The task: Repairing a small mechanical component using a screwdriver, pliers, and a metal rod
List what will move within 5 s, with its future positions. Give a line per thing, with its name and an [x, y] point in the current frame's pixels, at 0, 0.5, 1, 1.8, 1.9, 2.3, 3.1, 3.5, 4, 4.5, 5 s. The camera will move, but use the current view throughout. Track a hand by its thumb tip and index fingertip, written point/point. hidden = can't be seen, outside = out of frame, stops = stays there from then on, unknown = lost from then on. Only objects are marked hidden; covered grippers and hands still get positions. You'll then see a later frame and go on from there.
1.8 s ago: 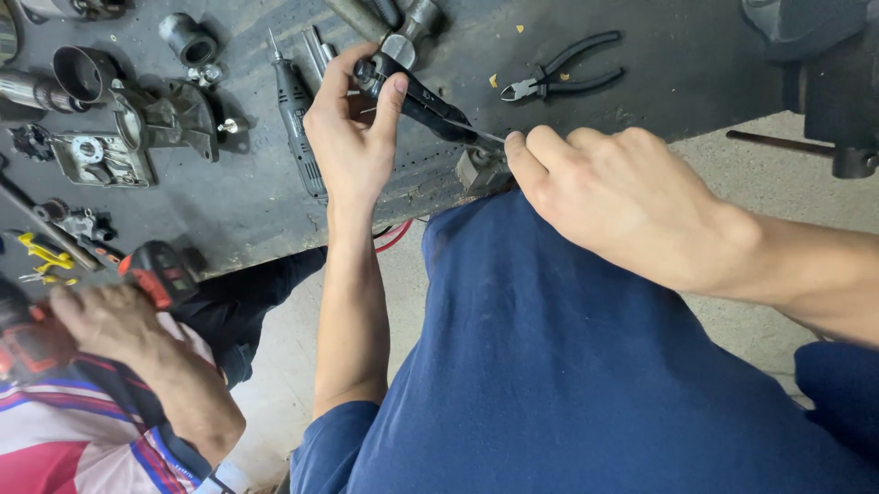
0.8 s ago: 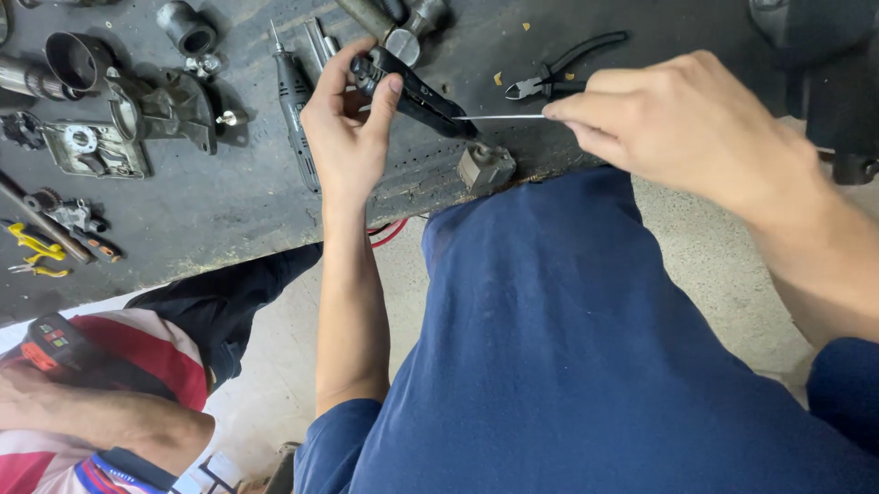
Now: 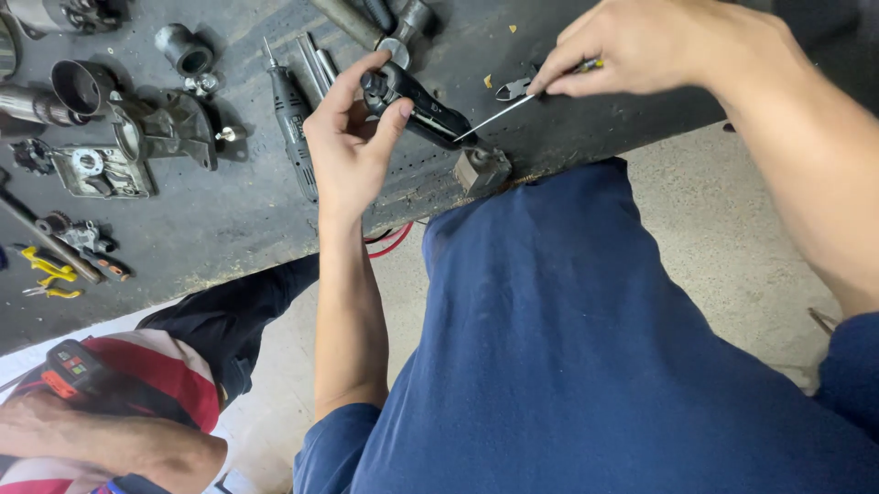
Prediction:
switch stalk with gray connector block: [433, 126] [422, 119] [468, 158] [454, 172] [434, 141] [454, 127] [469, 133] [455, 173] [446, 172] [455, 160] [589, 260]
yellow-handled flat screwdriver: [529, 97] [563, 77] [471, 106] [493, 92] [516, 68] [509, 23] outside [596, 45] outside outside outside
black plastic stalk cover: [419, 106] [410, 100] [483, 148] [531, 142] [539, 122] [527, 74] [595, 55] [583, 114] [559, 14] [633, 73] [777, 475]
left hand: [408, 105]/[381, 55] [399, 101]/[362, 66] [488, 180]/[457, 123] [443, 180]/[464, 136] [400, 126]/[465, 111] [420, 95]/[477, 116] [501, 158]/[493, 135] [487, 197]/[479, 181] [470, 193]/[460, 185] [472, 186]/[461, 182] [586, 288]/[583, 274]
right hand: [564, 86]/[541, 83] [598, 84]/[583, 75] [471, 179]/[475, 123] [515, 153]/[505, 140] [517, 119]/[513, 109] [467, 121]/[499, 90] [646, 22]/[579, 19] [564, 75]/[578, 82] [558, 40]/[591, 4] [610, 61]/[626, 34] outside/[810, 446]

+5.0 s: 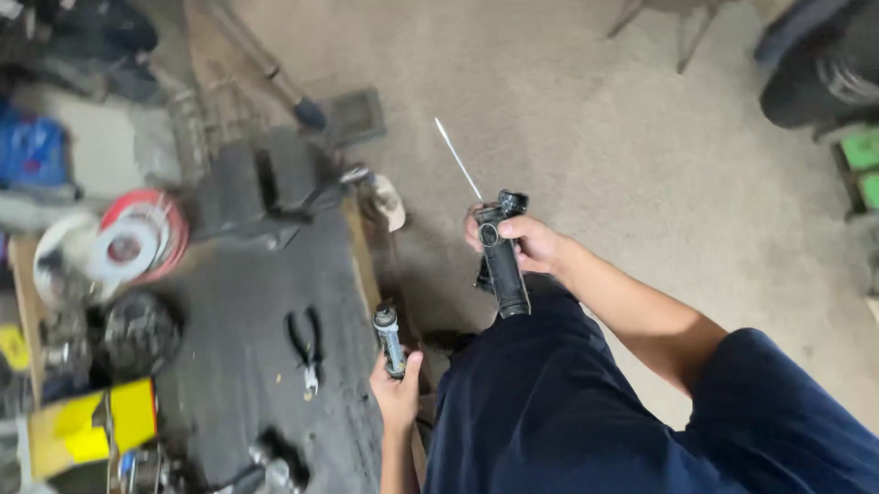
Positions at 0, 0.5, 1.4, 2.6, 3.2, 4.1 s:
switch stalk with gray connector block: [393, 354] [481, 251] [652, 78] outside outside outside
yellow-handled flat screwdriver: [478, 195] [753, 169] outside outside outside outside
black plastic stalk cover: [503, 258] [718, 196] outside hidden hidden hidden
left hand: [417, 356]/[409, 356] [498, 262]/[494, 266] [662, 92]/[657, 95] outside outside outside
right hand: [508, 232]/[482, 234] [725, 188]/[719, 177] outside outside outside outside

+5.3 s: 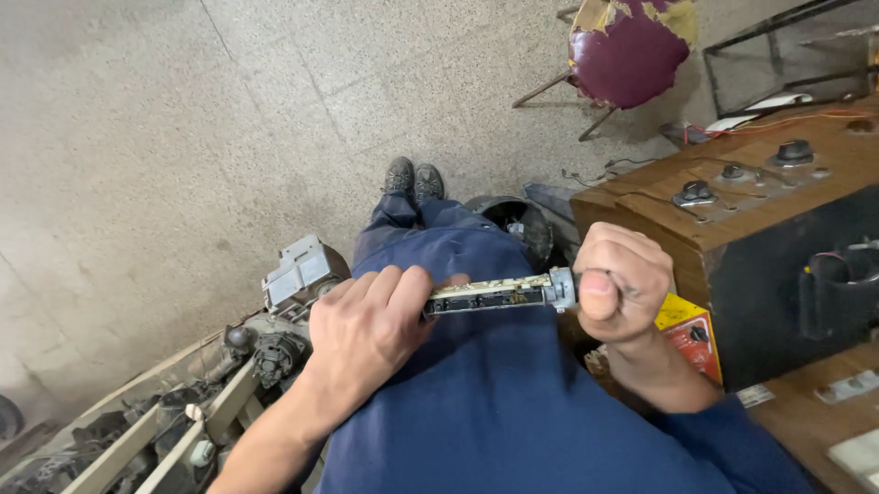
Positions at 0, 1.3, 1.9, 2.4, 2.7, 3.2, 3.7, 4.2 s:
switch stalk with gray connector block: [453, 301] [452, 370] [449, 363] [453, 342] [443, 342] [426, 327] [409, 313] [412, 291]
yellow-handled flat screwdriver: hidden [577, 302] [608, 311] [619, 277] [629, 276] [595, 267] [545, 259] [519, 284]
left hand: [420, 288]/[409, 302] [442, 372]/[413, 358] [442, 370]/[417, 354] [445, 332]/[394, 352] [458, 349]/[398, 337] [423, 336]/[379, 322] [444, 336]/[395, 330] [442, 308]/[404, 314]
right hand: [583, 278]/[582, 289] [600, 385]/[545, 347] [585, 377]/[560, 330] [563, 313]/[562, 286] [575, 311]/[573, 282] [551, 293]/[559, 275] [524, 281]/[548, 279] [496, 266]/[491, 249]

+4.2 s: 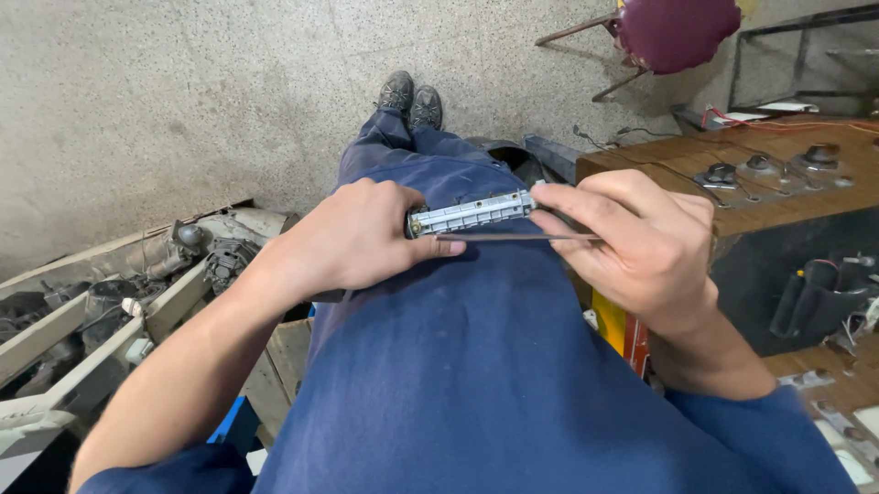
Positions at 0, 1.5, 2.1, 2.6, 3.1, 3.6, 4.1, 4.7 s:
switch stalk with gray connector block: [431, 222] [446, 289] [438, 279] [377, 209] [345, 88] [392, 63] [390, 52] [395, 29]
yellow-handled flat screwdriver: [563, 237] [643, 343] [577, 316] [562, 311] [513, 136] [563, 156] [522, 157] [521, 130]
left hand: [459, 248]/[409, 246] [469, 313]/[431, 263] [445, 279]/[412, 246] [372, 124]/[356, 146] [363, 128]/[311, 77] [404, 123]/[350, 83] [381, 115]/[345, 74] [358, 80]/[319, 37]
right hand: [538, 212]/[544, 190] [563, 333]/[528, 326] [547, 309]/[524, 308] [508, 304]/[505, 280] [479, 170]/[461, 131] [503, 155]/[512, 125] [479, 154]/[490, 123] [486, 127]/[500, 93]

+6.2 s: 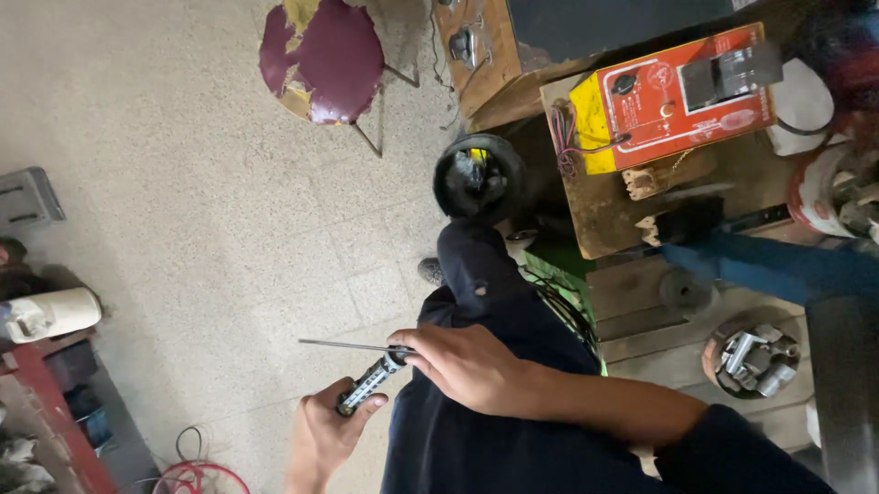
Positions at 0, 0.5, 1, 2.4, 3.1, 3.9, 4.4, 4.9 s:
switch stalk with gray connector block: [357, 394] [340, 400] [355, 482] [490, 379] [474, 358] [468, 363] [467, 347] [458, 343]
yellow-handled flat screwdriver: [385, 349] [331, 388] [412, 270] [443, 277] [488, 278] [412, 215] [424, 200] [391, 206]
right hand: [415, 360]/[397, 337] [376, 376]/[334, 353] [446, 264]/[428, 266] [468, 325]/[441, 297] [454, 305]/[424, 295] [438, 270]/[427, 255] [436, 254]/[428, 232] [405, 254]/[383, 240]

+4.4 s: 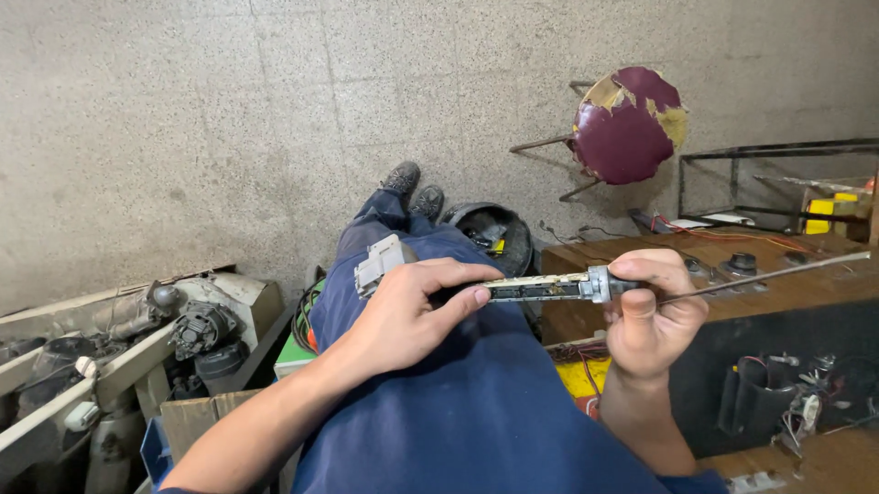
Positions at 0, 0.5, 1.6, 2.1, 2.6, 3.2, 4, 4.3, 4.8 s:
switch stalk with gray connector block: [500, 290] [488, 273] [407, 217] [412, 230] [408, 218] [406, 214] [436, 229] [463, 217] [424, 216]
yellow-handled flat screwdriver: [694, 294] [685, 258] [507, 258] [473, 294] [475, 297] [517, 267] [520, 247] [462, 236] [403, 230]
left hand: [480, 294]/[498, 274] [473, 271]/[492, 262] [400, 238]/[431, 235] [410, 252]/[438, 240] [393, 221]/[433, 227] [366, 208]/[431, 222] [431, 263]/[453, 259] [477, 290]/[477, 275] [435, 236]/[447, 240]
right hand: [640, 293]/[618, 270] [633, 258]/[618, 225] [505, 270]/[486, 258] [435, 337]/[455, 321] [437, 352]/[473, 328] [523, 274]/[498, 298] [486, 257]/[484, 238] [443, 251]/[447, 228] [455, 263]/[452, 214]

